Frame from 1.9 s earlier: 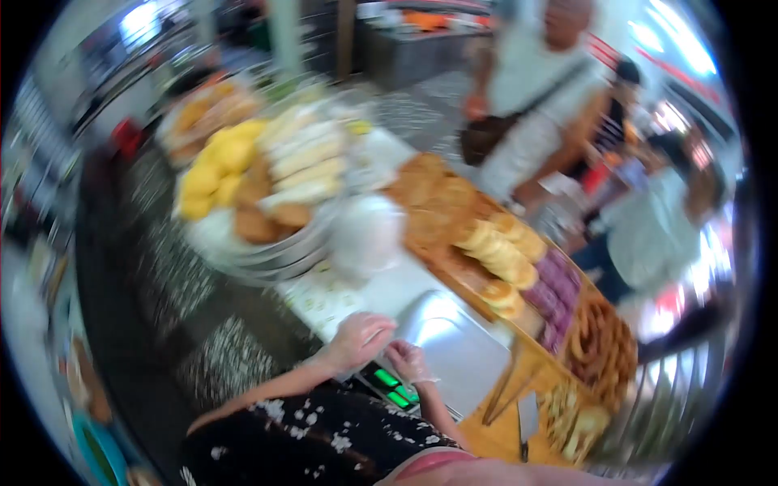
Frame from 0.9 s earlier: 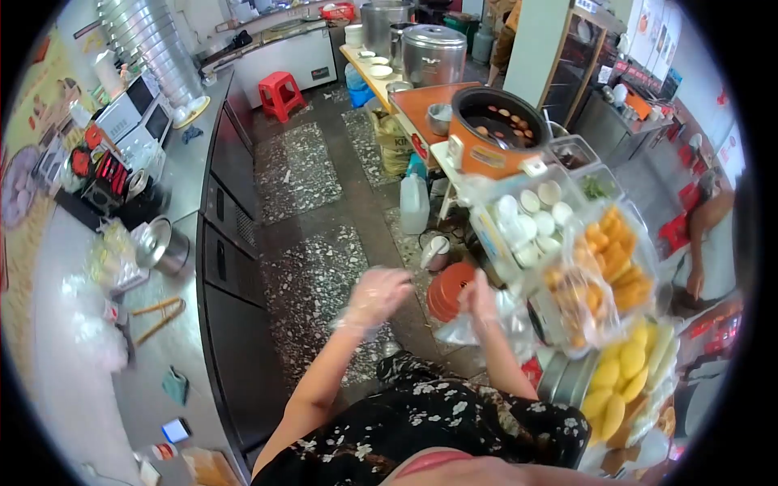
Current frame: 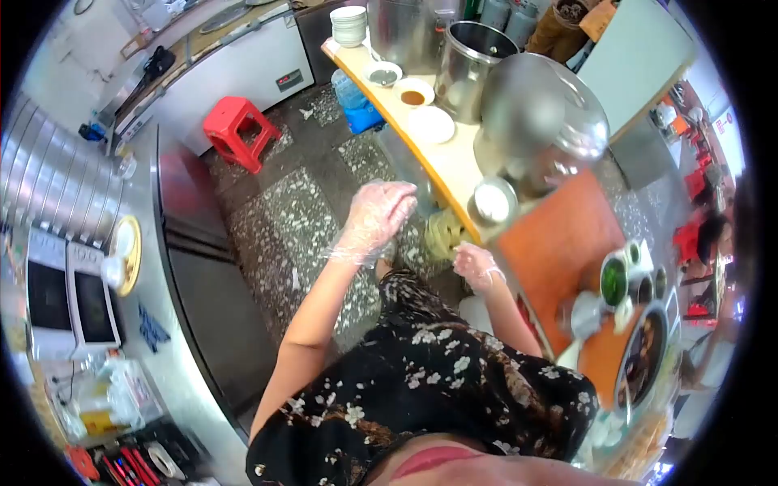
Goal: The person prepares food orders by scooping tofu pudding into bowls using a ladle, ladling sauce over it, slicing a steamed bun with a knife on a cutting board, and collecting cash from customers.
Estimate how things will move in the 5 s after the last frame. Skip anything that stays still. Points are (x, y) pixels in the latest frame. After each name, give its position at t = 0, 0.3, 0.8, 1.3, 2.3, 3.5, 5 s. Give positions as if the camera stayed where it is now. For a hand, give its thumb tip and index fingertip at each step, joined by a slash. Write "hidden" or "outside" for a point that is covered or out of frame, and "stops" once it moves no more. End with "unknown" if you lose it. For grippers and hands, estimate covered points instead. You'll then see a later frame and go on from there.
white bowl: (348, 15) (348, 15) (348, 15) (348, 11) outside outside outside
flat steel ladle: (384, 78) (384, 78) (392, 59) outside outside outside outside
left hand: (411, 202)/(412, 190) (345, 104)/(345, 101) (331, 20)/(324, 14) (338, 13)/(335, 11) outside outside outside
right hand: (460, 247)/(461, 251) (401, 104)/(396, 113) (392, 76)/(397, 80) outside outside (416, 2)/(421, 8) outside

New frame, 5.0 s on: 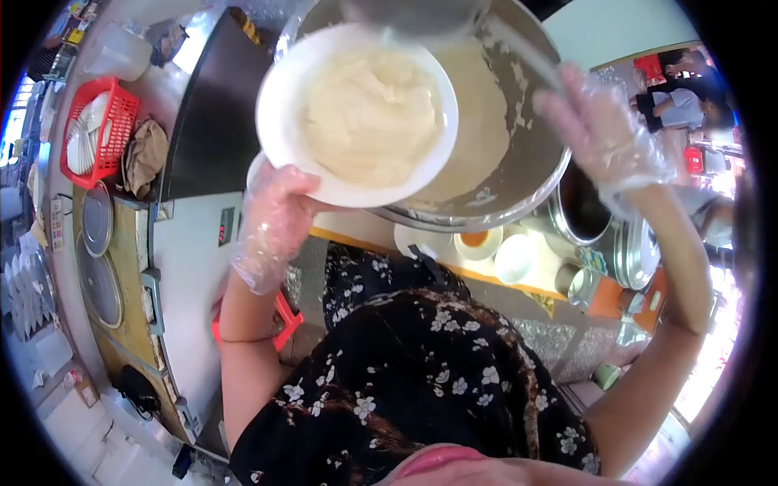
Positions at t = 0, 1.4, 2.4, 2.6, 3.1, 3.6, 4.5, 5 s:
white bowl: (357, 115) (290, 130) (403, 196) (393, 233) (457, 242) (465, 228) (456, 224) (489, 210)
flat steel ladle: (462, 18) (490, 122) (452, 230) (437, 245) stops
black long-handled ladle: hidden hidden (562, 143) (524, 108) (520, 157) (535, 150) (516, 156) (558, 167)
left hand: (307, 175)/(322, 135) (251, 201)/(269, 153) (381, 282)/(358, 221) (369, 309)/(364, 261) (436, 296)/(424, 253) (439, 272)/(440, 234) (433, 271)/(428, 230) (465, 249)/(462, 209)
right hand: (547, 97)/(559, 87) (598, 183)/(614, 192) (491, 237)/(492, 225) (504, 137)/(501, 133) (536, 173)/(538, 165) (563, 180)/(573, 181) (537, 193)/(544, 187) (590, 229)/(592, 218)

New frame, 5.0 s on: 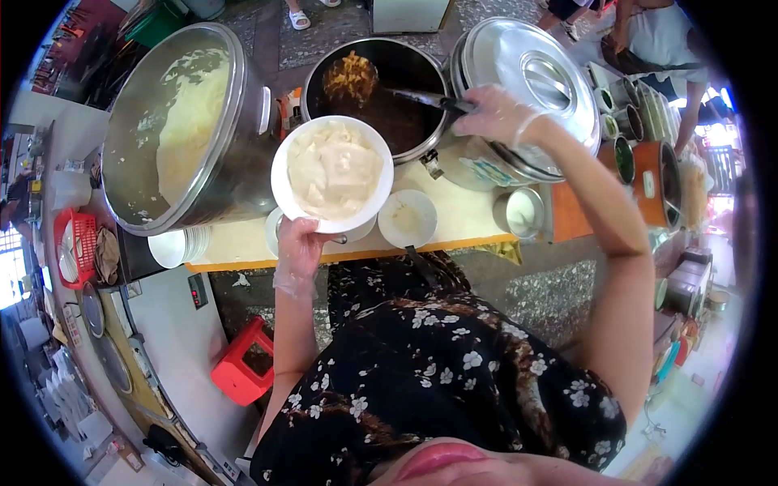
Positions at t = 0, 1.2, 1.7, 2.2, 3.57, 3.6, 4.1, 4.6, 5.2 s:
white bowl: (332, 174) (325, 151) (321, 165) (248, 245) (287, 122) (274, 127) (159, 252) hidden hidden
white bowl: (167, 247) (167, 247) (167, 247) (167, 247) (167, 247) (167, 247) (167, 247) (167, 247) (130, 266)
flat steel ladle: (338, 238) (338, 238) (338, 238) (338, 238) (338, 238) (338, 238) (338, 238) (338, 238) (243, 249)
black long-handled ladle: (395, 92) (411, 111) (438, 90) (440, 208) (398, 101) (392, 98) (161, 143) (163, 197) hidden
left hand: (311, 222)/(311, 186) (313, 200)/(309, 165) (312, 197)/(313, 167) (287, 213)/(323, 188) (358, 123)/(358, 98) (353, 122)/(351, 95) (262, 268)/(277, 256) (132, 279)/(134, 281) (130, 275)/(124, 279)
right hand: (457, 128)/(470, 118) (427, 114)/(445, 110) (514, 138)/(532, 122) (466, 351)/(490, 339) (402, 190)/(419, 190) (397, 191)/(412, 190) (125, 279)/(130, 258) (143, 223)/(147, 216) (200, 278)/(207, 271)

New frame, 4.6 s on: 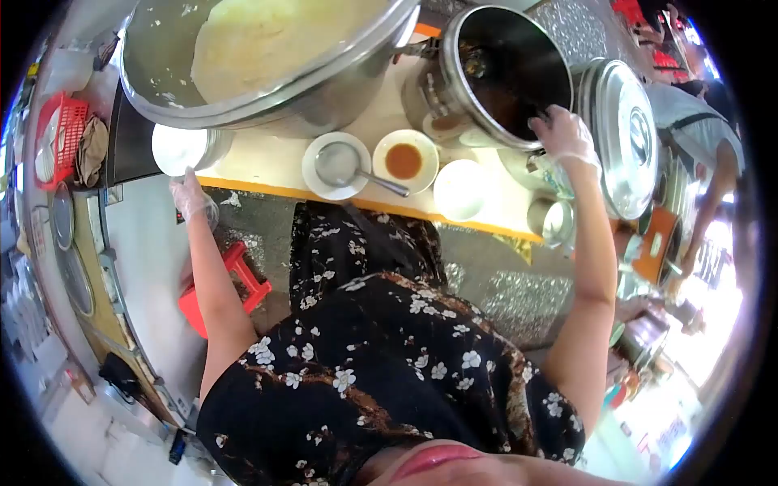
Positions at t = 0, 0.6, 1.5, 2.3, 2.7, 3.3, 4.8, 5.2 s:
white bowl: (179, 147) (186, 143) (189, 157) (133, 169) (190, 44) (110, 65) outside (174, 27)
flat steel ladle: (350, 170) (348, 171) outside (316, 18) outside outside hidden outside
left hand: (191, 168)/(184, 172) (177, 161)/(159, 164) (160, 167)/(153, 157) (105, 223)/(106, 202) (109, 105)/(142, 58) (51, 123)/(56, 106) (114, 38)/(143, 15) (92, 78)/(99, 66)
right hand: (536, 121)/(551, 122) (369, 201)/(378, 195) outside outside outside outside unknown

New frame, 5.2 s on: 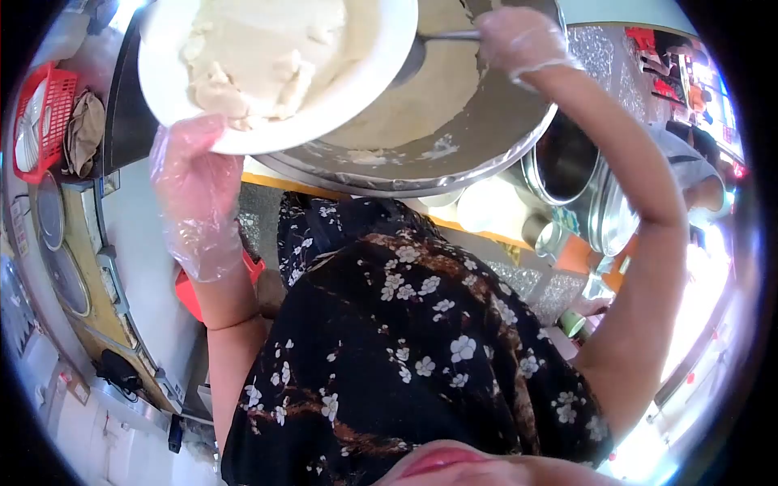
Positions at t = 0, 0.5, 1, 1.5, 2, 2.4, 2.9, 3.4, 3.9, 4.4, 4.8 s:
white bowl: (277, 55) (274, 60) (272, 3) (397, 18) (400, 35) (287, 86) (315, 151) (360, 124) (387, 104) (413, 76) (418, 77)
flat steel ladle: (421, 40) (398, 97) (513, 44) outside (396, 190) (334, 176) stops
black long-handled ladle: hidden hidden hidden hidden (555, 159) (555, 159) (435, 92) (472, 82) (513, 73) (509, 121) (536, 113)
left hand: (199, 123)/(204, 106) (190, 128)/(198, 107) (216, 70)/(229, 31) (346, 58)/(358, 24) (325, 62)/(341, 20) (204, 163)/(227, 97) (268, 225)/(265, 170) (313, 171)/(320, 122) (340, 141)/(350, 99) (374, 109)/(382, 70) (378, 108)/(387, 70)
right hand: (504, 49)/(512, 54) (459, 67)/(460, 67) (598, 58)/(612, 51) (597, 52)/(625, 90) (417, 222)/(419, 223) (451, 137)/(457, 152) (421, 93)/(422, 96) (489, 128)/(493, 125) (545, 153)/(551, 145) (553, 235)/(561, 214) (555, 152)/(557, 149)

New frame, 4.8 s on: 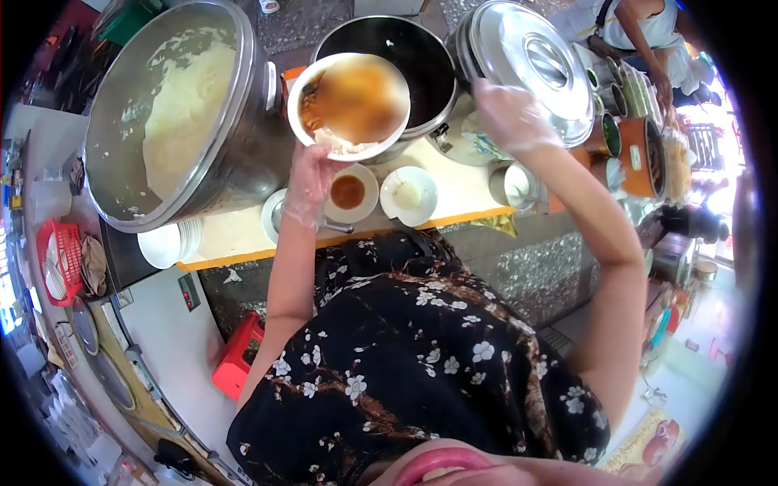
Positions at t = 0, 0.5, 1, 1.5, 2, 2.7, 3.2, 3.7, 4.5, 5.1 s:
white bowl: (349, 107) (351, 102) (351, 111) (359, 105) (507, 119) (401, 125) (405, 92) (415, 94) stops
black long-handled ladle: (455, 80) (434, 81) (442, 93) (436, 87) hidden hidden hidden hidden hidden hidden
left hand: (327, 146)/(324, 114) (327, 147)/(328, 117) (327, 143)/(332, 117) (325, 149)/(328, 120) (350, 172)/(359, 123) (362, 148)/(375, 124) (380, 125)/(382, 107) (389, 124)/(385, 120) (599, 124)/(609, 102) (597, 123)/(601, 106)
right hand: (490, 102)/(492, 99) (464, 115)/(471, 108) (517, 174)/(513, 154) (456, 95)/(457, 94) (451, 140)/(447, 135) (460, 242)/(460, 245) (497, 219)/(493, 223) (574, 213)/(569, 212) (584, 195)/(581, 195) (572, 186)/(565, 187)

